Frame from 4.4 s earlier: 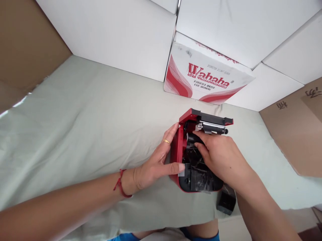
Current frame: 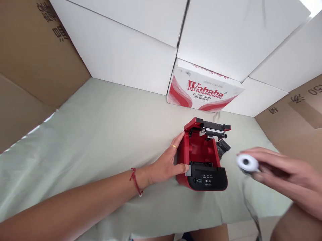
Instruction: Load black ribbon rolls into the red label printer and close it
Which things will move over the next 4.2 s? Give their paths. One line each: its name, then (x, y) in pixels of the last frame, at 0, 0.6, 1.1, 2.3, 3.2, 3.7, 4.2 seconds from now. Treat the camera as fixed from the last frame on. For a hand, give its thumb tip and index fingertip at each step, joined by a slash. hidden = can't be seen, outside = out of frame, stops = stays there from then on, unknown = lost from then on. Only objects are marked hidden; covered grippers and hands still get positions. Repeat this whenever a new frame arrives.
red and black label printer: (204, 161) (202, 161) (201, 158) (203, 159) (200, 154) (198, 119) (195, 117)
black ribbon roll: (210, 155) (201, 148) (196, 154) (208, 171) (208, 171) (208, 171) (197, 124)
left hand: (192, 168)/(190, 131) (190, 171)/(187, 131) (189, 171)/(187, 136) (183, 166)/(197, 158) (196, 163)/(183, 138) (192, 119)/(190, 106) (188, 116)/(182, 100)

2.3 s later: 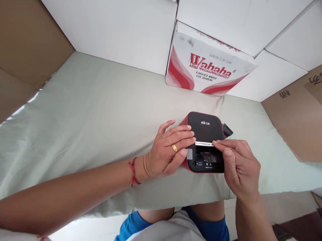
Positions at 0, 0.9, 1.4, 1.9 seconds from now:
red and black label printer: (204, 143) (200, 138) (199, 102) (196, 99)
black ribbon roll: (209, 157) (209, 157) (209, 157) (198, 107)
left hand: (182, 149)/(197, 142) (196, 147)/(182, 122) (193, 101)/(191, 87) (188, 97)/(182, 80)
right hand: (224, 150)/(212, 143) (219, 149)/(218, 133) (213, 103)/(210, 95) (206, 108)/(201, 102)

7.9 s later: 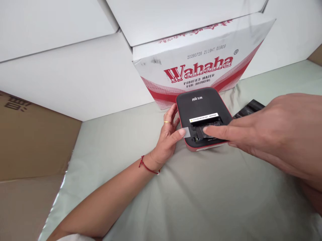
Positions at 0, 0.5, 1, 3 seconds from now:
black ribbon roll: (250, 110) (250, 110) (250, 110) (217, 111)
left hand: (183, 131)/(179, 104) (188, 132)/(173, 98) (185, 130)/(182, 105) (186, 130)/(183, 105)

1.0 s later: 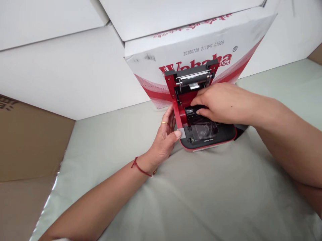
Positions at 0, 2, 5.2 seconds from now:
black ribbon roll: (197, 113) hidden (226, 102)
black ribbon roll: (241, 128) (213, 112) (208, 134)
left hand: (181, 131)/(178, 104) (181, 131)/(179, 105) (176, 146)/(186, 140)
right hand: (201, 110)/(193, 110) (210, 111)/(199, 106) (229, 136)/(222, 138)

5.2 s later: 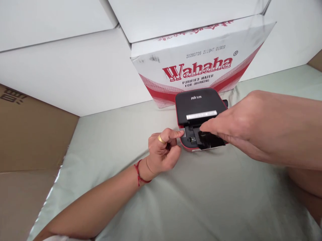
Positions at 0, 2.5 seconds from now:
black ribbon roll: (225, 104) (205, 110)
black ribbon roll: (207, 134) (264, 123)
left hand: (177, 144)/(186, 138) (185, 151)/(194, 132)
right hand: (227, 135)/(221, 137) (209, 111)/(202, 104)

